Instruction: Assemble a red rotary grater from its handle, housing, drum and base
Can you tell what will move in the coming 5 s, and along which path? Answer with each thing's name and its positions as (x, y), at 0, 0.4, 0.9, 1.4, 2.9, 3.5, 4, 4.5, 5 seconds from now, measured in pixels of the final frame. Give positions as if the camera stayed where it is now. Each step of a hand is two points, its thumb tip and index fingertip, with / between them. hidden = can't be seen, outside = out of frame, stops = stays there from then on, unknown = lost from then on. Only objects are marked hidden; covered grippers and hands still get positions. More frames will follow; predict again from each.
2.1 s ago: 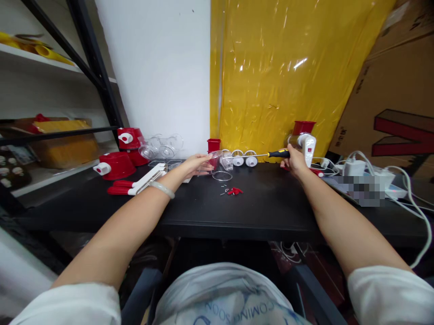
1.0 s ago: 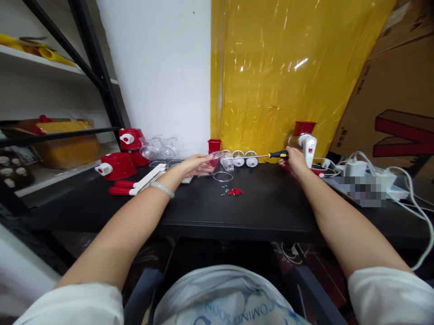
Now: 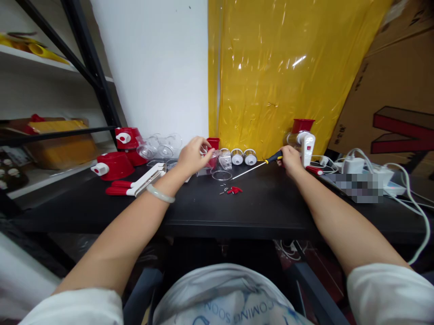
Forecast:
left hand: (214, 152)/(210, 149) (223, 184)/(226, 183) (221, 185)/(223, 184) (222, 184)/(224, 184) stops

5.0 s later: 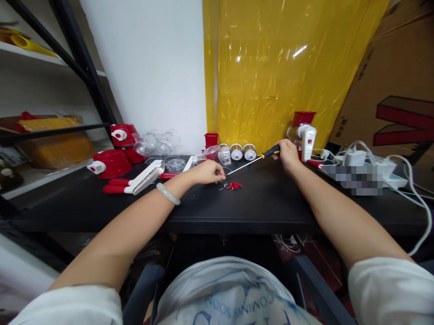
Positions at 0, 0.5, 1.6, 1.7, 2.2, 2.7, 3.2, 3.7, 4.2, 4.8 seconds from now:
black and yellow screwdriver: (262, 157) (262, 155) (275, 146) stops
left hand: (224, 180)/(223, 180) (227, 178)/(224, 175) (216, 162)/(217, 147) (217, 163)/(218, 147) stops
right hand: (278, 144)/(277, 145) (280, 143)/(278, 144) (298, 140)/(295, 141) stops

